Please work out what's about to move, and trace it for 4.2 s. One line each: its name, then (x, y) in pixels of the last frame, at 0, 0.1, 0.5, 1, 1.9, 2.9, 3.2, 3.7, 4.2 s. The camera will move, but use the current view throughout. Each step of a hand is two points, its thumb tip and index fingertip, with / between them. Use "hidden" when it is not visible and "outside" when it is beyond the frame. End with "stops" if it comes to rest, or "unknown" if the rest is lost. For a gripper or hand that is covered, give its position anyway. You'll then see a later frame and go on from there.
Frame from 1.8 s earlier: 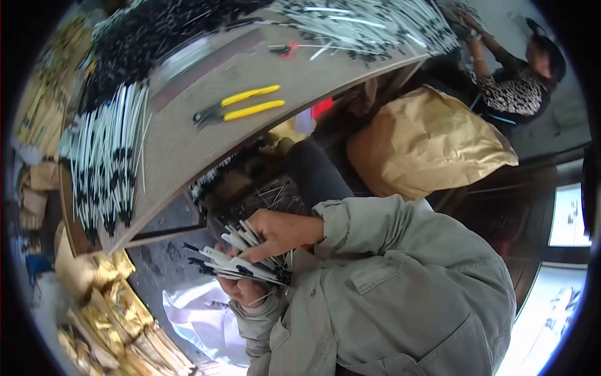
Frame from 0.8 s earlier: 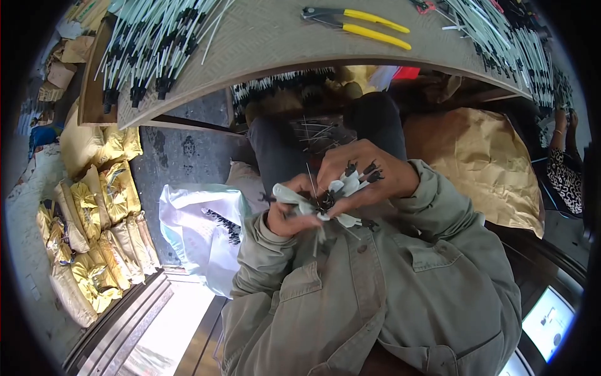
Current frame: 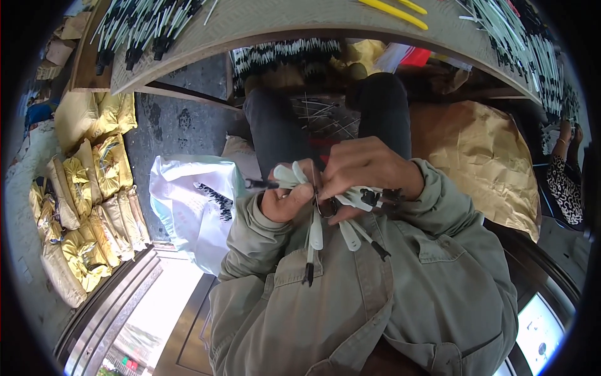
bundle of white umbrella ribs with black tips: (325, 202) (328, 199) (325, 176) (299, 164) (316, 164) (350, 203) (347, 197) (342, 200) (338, 195)
black plastic umbrella runner tube: hidden hidden hidden hidden (333, 58) (357, 200) (355, 195) (351, 194) (342, 189)
left hand: (307, 188)/(316, 190) (308, 193)/(314, 194) (331, 196)/(318, 187) (297, 174)/(305, 153) (317, 184)/(326, 158) (348, 211)/(343, 189) (347, 204)/(331, 181) (343, 208)/(334, 189) (331, 204)/(324, 177)
right hand: (336, 215)/(335, 190) (338, 214)/(338, 189) (339, 178)/(334, 158) (371, 13)/(351, 9) (345, 51)/outside (372, 201)/(355, 187) (367, 188)/(355, 184) (361, 188)/(353, 184) (360, 206)/(348, 179)

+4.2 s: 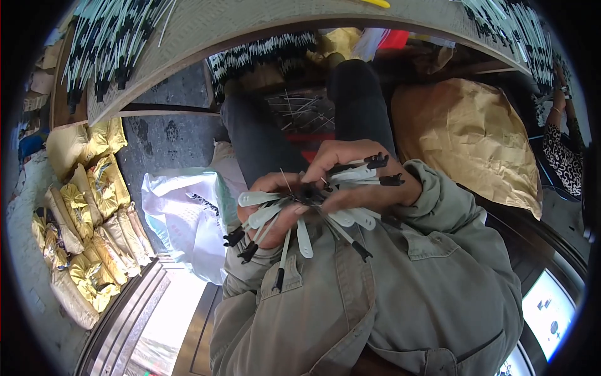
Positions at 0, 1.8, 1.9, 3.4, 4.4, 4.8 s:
bundle of white umbrella ribs with black tips: (308, 199) (303, 229) (303, 226) (304, 150) (315, 160) (315, 165)
black plastic umbrella runner tube: (311, 193) (309, 219) (306, 215) (302, 144) (317, 162) (312, 179)
left hand: (304, 209)/(294, 181) (292, 225)/(295, 205) (292, 221)/(297, 201) (296, 173)/(278, 135) (302, 174)/(298, 147) (314, 182)/(305, 150)
right hand: (329, 211)/(313, 183) (322, 224)/(310, 203) (320, 220)/(309, 197) (303, 166)/(308, 136) (313, 185)/(325, 149) (324, 191)/(324, 153)

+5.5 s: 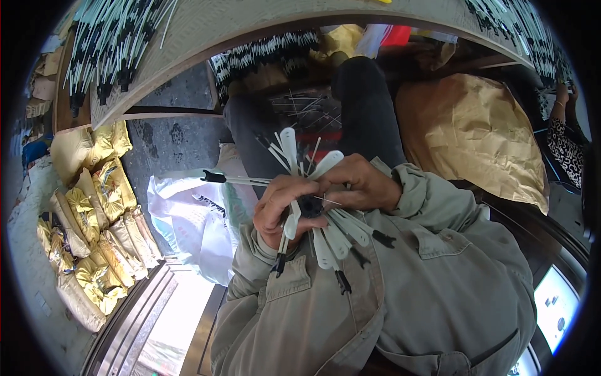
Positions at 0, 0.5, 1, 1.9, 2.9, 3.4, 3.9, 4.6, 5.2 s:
bundle of white umbrella ribs with black tips: (310, 207) (311, 206) (289, 162) (298, 195) (294, 204) (295, 198) (301, 201) (302, 204) (294, 196)
yellow-handled cutting pliers: outside outside outside (352, 144) (350, 148) (355, 151) (350, 172) (358, 180) (356, 158)
black plastic umbrella runner tube: (309, 206) (309, 206) (289, 172) (295, 193) (290, 201) (292, 195) (299, 200) (299, 203) (292, 195)
left hand: (327, 216)/(314, 187) (330, 208)/(318, 186) (313, 166)/(301, 156) (315, 194)/(311, 171) (311, 192)/(308, 173) (312, 194)/(313, 167) (316, 200)/(313, 168) (328, 222)/(318, 179) (325, 200)/(314, 161)
right hand: (325, 212)/(324, 198) (318, 202)/(318, 186) (338, 45)/(344, 40) (376, 136)/(360, 122) (340, 123)/(324, 120) (346, 128)/(342, 122) (368, 159)/(370, 151) (380, 183)/(370, 176) (354, 140)/(350, 144)

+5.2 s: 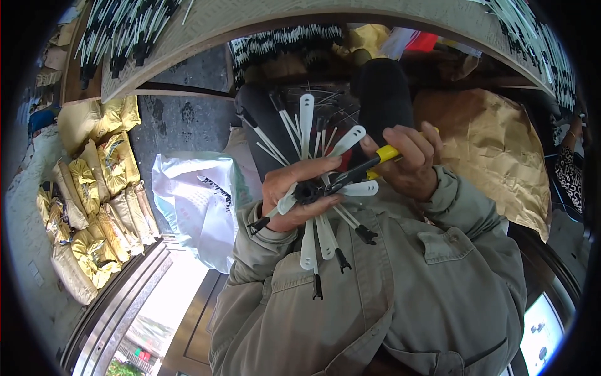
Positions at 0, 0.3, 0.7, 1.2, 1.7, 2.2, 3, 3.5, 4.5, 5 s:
bundle of white umbrella ribs with black tips: (308, 194) (306, 194) (309, 197) (316, 200) (325, 201) (313, 196) (312, 193) stops
yellow-handled cutting pliers: (376, 163) (369, 166) (371, 197) (380, 199) (385, 199) (373, 173) (370, 172) (370, 168) (369, 170) (360, 170)
black plastic umbrella runner tube: (306, 192) (304, 192) (305, 196) (313, 199) (323, 199) (311, 194) stops
left hand: (338, 201)/(332, 160) (339, 207)/(327, 155) (339, 220)/(336, 173) (344, 229)/(348, 180) (346, 230)/(353, 179) (351, 215)/(330, 167) (351, 210)/(327, 162) (347, 211)/(327, 159) (348, 204)/(325, 158) (346, 201)/(322, 160)
right hand: (373, 143)/(371, 147) (385, 155)/(383, 147) (401, 213)/(377, 196) (406, 217)/(375, 187) (408, 217)/(376, 193) (395, 173)/(377, 152) (391, 178)/(390, 164) (391, 167)/(383, 149) (380, 171)/(378, 149) (363, 177)/(367, 159)

